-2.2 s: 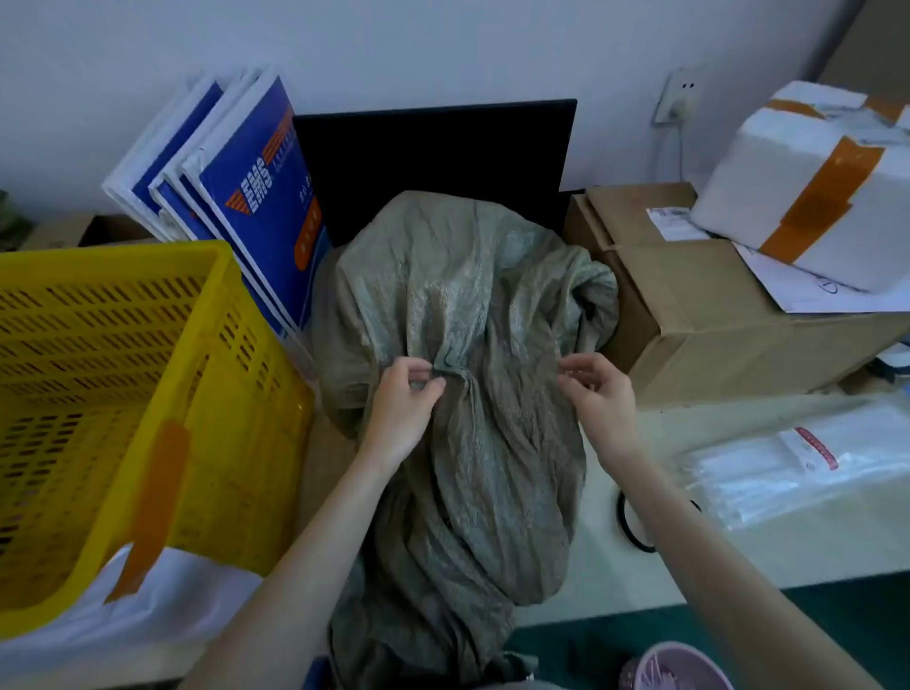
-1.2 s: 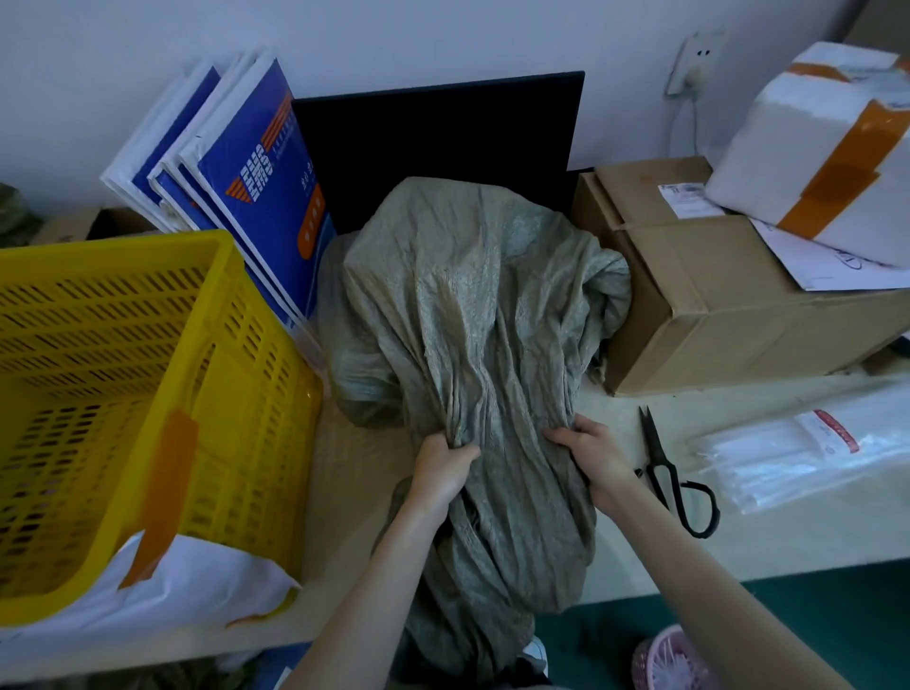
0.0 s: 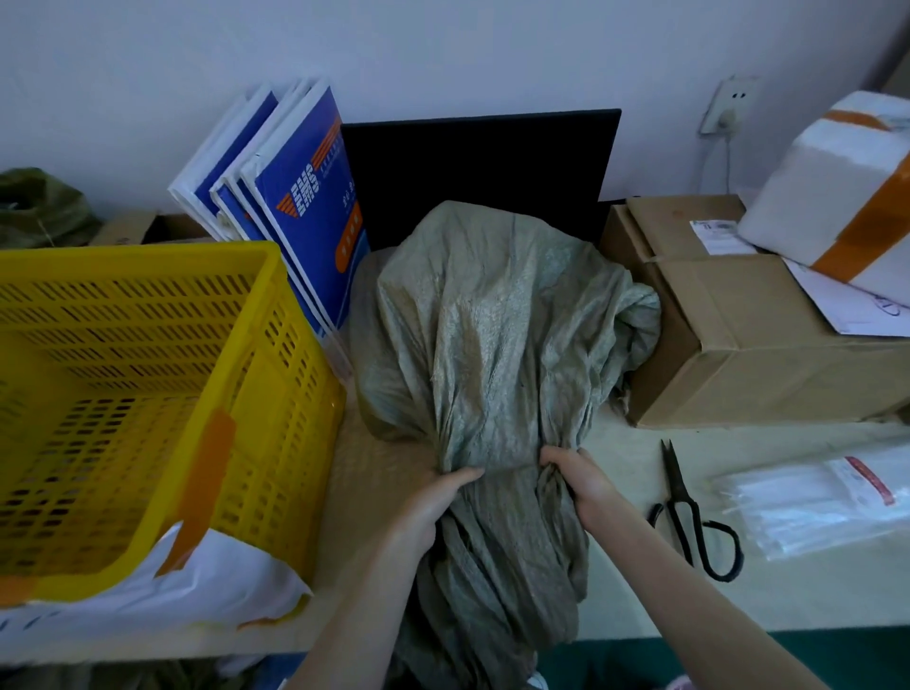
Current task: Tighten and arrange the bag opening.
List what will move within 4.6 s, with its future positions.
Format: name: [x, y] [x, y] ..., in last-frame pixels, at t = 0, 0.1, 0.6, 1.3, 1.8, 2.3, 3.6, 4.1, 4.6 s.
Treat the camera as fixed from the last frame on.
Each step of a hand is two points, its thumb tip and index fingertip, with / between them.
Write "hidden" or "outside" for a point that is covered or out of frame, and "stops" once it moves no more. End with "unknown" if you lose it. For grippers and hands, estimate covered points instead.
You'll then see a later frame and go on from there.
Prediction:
gray-green woven sack: [498, 420] [497, 418] [496, 413] [481, 401] [496, 395] [497, 397] [489, 388] stops
left hand: [491, 465]/[469, 475] [499, 471]/[483, 484] [495, 478]/[485, 473] [464, 426]/[472, 446] [506, 387]/[490, 418] [490, 413]/[491, 417] [509, 427]/[504, 437] [505, 412]/[502, 428] [499, 422]/[499, 438]
right hand: [538, 464]/[528, 454] [535, 462]/[519, 457] [512, 453]/[504, 443] [496, 435]/[488, 422] [489, 439]/[487, 418] [514, 434]/[554, 410] [513, 379]/[509, 372] [509, 386]/[495, 372] [507, 397]/[487, 382]

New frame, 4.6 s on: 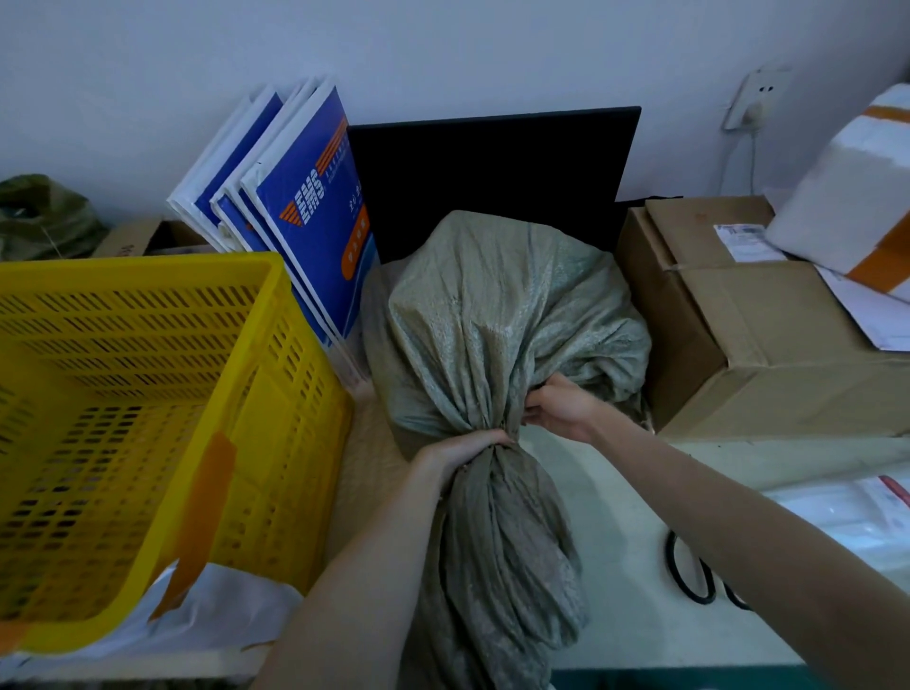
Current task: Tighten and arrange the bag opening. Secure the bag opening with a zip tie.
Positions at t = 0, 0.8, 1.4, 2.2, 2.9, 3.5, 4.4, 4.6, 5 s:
gray-green woven sack: [495, 403] [492, 412] [499, 417] [495, 418] [498, 415] [499, 413] [498, 416] [496, 419] [489, 423]
white zip tie: hidden hidden hidden [772, 505] [653, 385] [593, 420] [507, 454] [507, 454] [516, 449]
left hand: [510, 438]/[509, 454] [504, 436]/[489, 418] [497, 433]/[482, 424] [497, 434]/[481, 426] [505, 443]/[491, 429] [515, 446]/[503, 443] [517, 441]/[512, 451] [514, 441]/[485, 445] [430, 431]/[429, 426]
right hand: [518, 411]/[498, 396] [590, 427]/[588, 417] [770, 555]/[739, 512] [754, 503]/[730, 502] [660, 318]/[673, 316] [697, 379]/[710, 385] [579, 455]/[589, 451] [581, 447]/[590, 449] [582, 418]/[587, 421]

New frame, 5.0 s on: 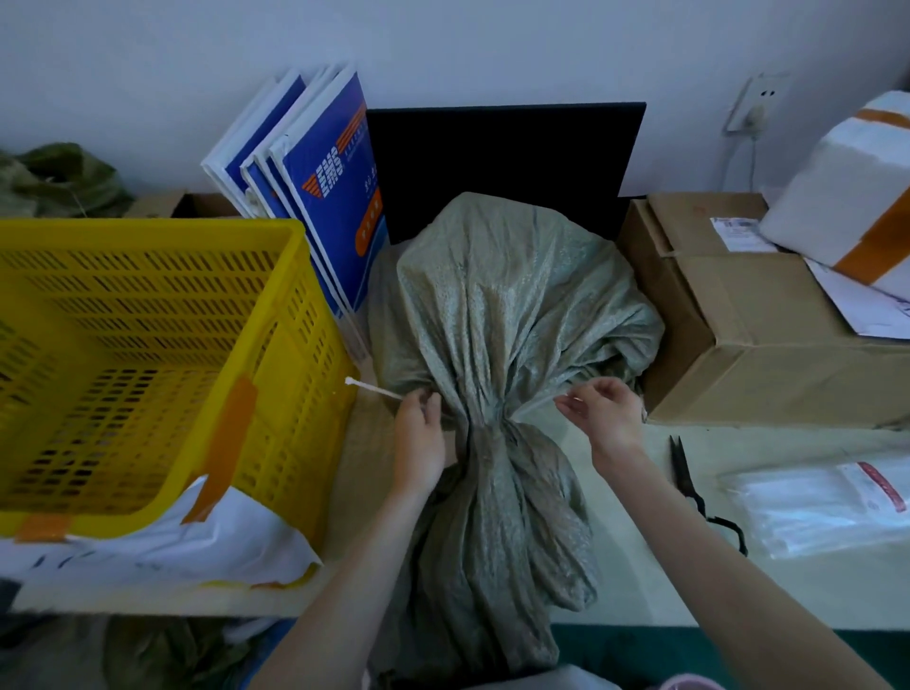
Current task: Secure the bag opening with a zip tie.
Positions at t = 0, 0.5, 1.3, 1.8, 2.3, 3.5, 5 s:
white zip tie: [515, 414] [442, 393] [468, 355] [490, 343] [490, 343] [506, 341] [542, 346]
left hand: [434, 393]/[433, 391] [388, 343]/[370, 316] [466, 335]/[478, 328] [480, 342]/[457, 337] [482, 344]/[456, 336] [503, 338]/[474, 325] [473, 364]/[451, 357]
right hand: [578, 388]/[582, 390] [573, 366]/[575, 367] [525, 351]/[513, 336] [503, 348]/[506, 349] [501, 350]/[505, 350] [510, 339]/[509, 334] [622, 314]/[628, 317]

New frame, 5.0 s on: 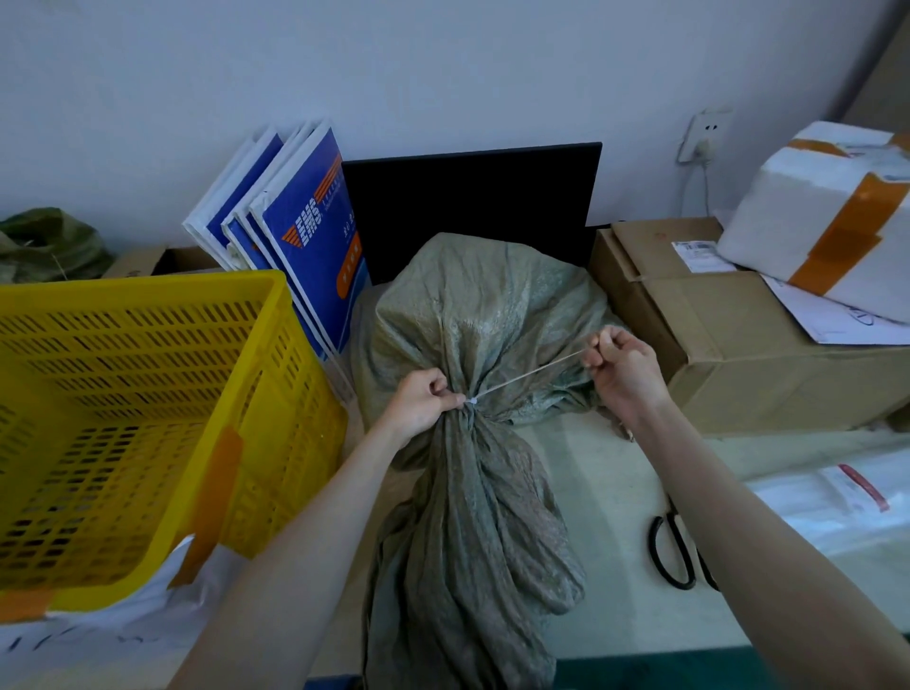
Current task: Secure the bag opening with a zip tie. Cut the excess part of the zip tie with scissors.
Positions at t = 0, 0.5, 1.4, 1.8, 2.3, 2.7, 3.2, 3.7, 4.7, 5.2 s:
white zip tie: [523, 376] [531, 375] [538, 372] [551, 369] [424, 333] [396, 368] [399, 373] [393, 370] [397, 369] [421, 340]
black scissors: [673, 526] [673, 526] [673, 526] [673, 526] [673, 526] [673, 526] [684, 514] [679, 514] [599, 462] [546, 447]
left hand: [458, 398]/[436, 392] [456, 400]/[430, 396] [472, 406]/[468, 400] [502, 402]/[499, 395] [462, 384]/[469, 396] [449, 396]/[459, 404] [449, 399]/[458, 406] [449, 400]/[459, 406] [448, 399]/[457, 404] [443, 361]/[449, 369]
right hand: [597, 339]/[602, 342] [621, 334]/[631, 334] [635, 327]/[643, 329] [634, 321]/[642, 323] [581, 417]/[580, 410] [628, 511]/[621, 497] [675, 559]/[682, 532] [677, 553]/[692, 547] [575, 473]/[619, 495] [538, 476]/[580, 449]

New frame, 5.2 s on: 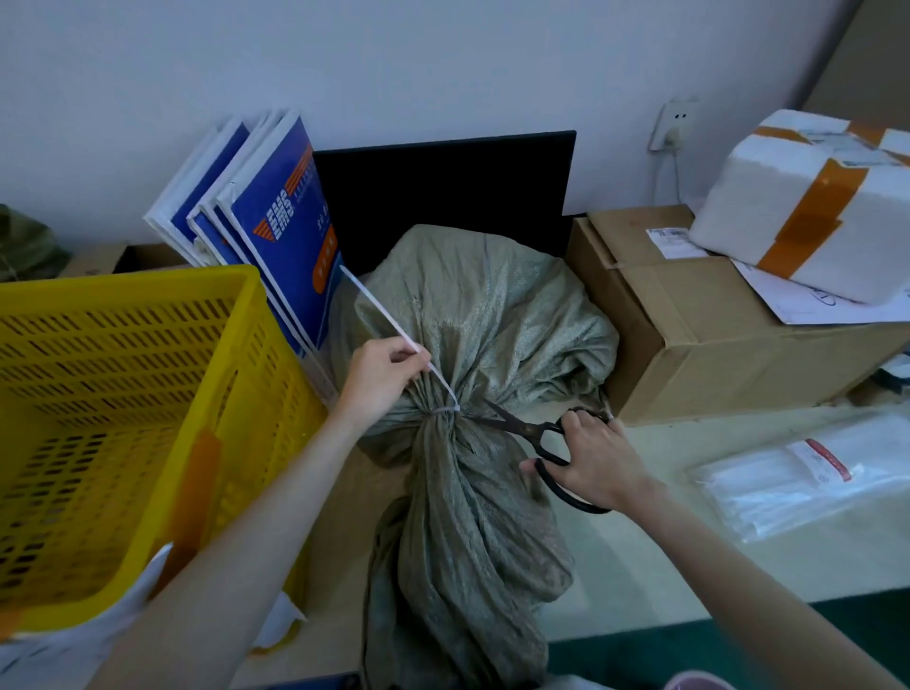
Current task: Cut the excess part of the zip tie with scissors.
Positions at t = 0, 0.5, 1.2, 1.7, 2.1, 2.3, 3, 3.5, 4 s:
white zip tie: [402, 333] [432, 330] [438, 326] [447, 318] [436, 313] [433, 314] [416, 326] [371, 325] [401, 389]
black scissors: [535, 434] [518, 415] [511, 399] [492, 401] [487, 401] [488, 402] [496, 411] [534, 417] [614, 468]
left hand: [425, 353]/[432, 361] [451, 350]/[449, 366] [453, 338]/[455, 353] [460, 337]/[462, 354] [450, 328]/[452, 344] [444, 327]/[448, 343] [419, 328]/[424, 347] [372, 329]/[390, 329] [404, 388]/[412, 386]
right hand: [524, 463]/[564, 435] [519, 445]/[549, 410] [513, 424]/[522, 397] [482, 422]/[495, 383] [479, 427]/[495, 381] [483, 430]/[502, 388] [491, 432]/[517, 399] [527, 446]/[565, 426] [602, 483]/[643, 497]

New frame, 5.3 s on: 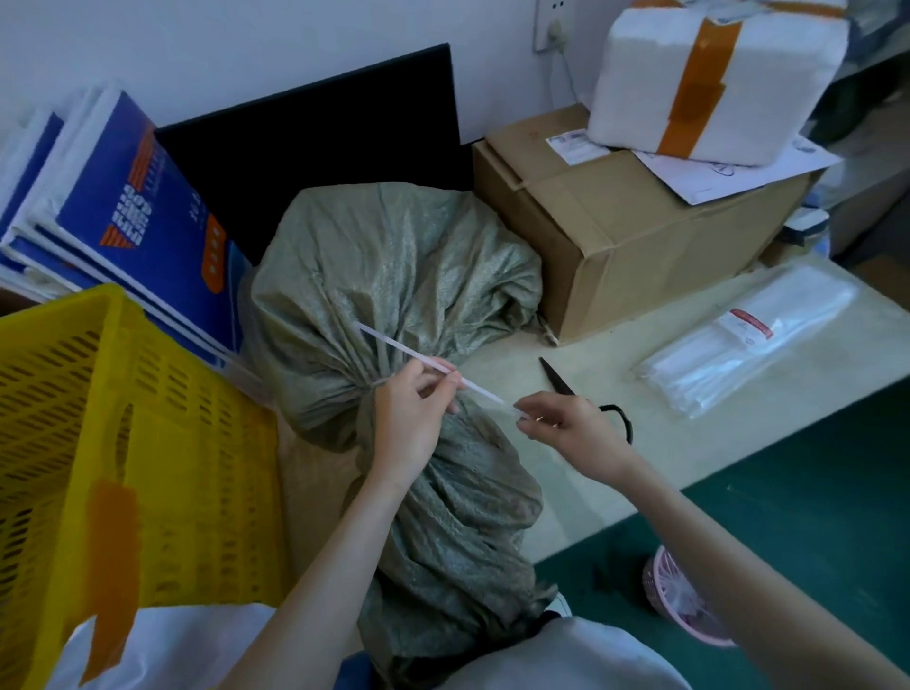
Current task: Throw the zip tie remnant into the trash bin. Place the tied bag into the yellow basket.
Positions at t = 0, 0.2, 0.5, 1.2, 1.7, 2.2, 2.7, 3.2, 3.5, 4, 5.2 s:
white zip tie: [444, 370] [484, 377] [584, 415] [800, 544] [792, 602] hidden hidden hidden hidden hidden hidden
left hand: [453, 373]/[458, 376] [492, 378]/[499, 387] [558, 386]/[563, 394] [710, 449]/[719, 465] [759, 499]/[765, 517] [762, 518]/[768, 535] [736, 506]/[743, 523] [635, 431]/[648, 446] [538, 404]/[554, 418] [408, 442]/[379, 433] [441, 437]/[435, 443]
right hand: [520, 422]/[513, 415] [554, 434]/[550, 447] [641, 471]/[645, 498] [775, 622]/[759, 629] [780, 652]/[771, 649] [789, 645]/[782, 638] [824, 614]/[820, 608] [727, 475]/[716, 472] [635, 431]/[620, 434] [531, 404]/[522, 405] [479, 462]/[459, 469]

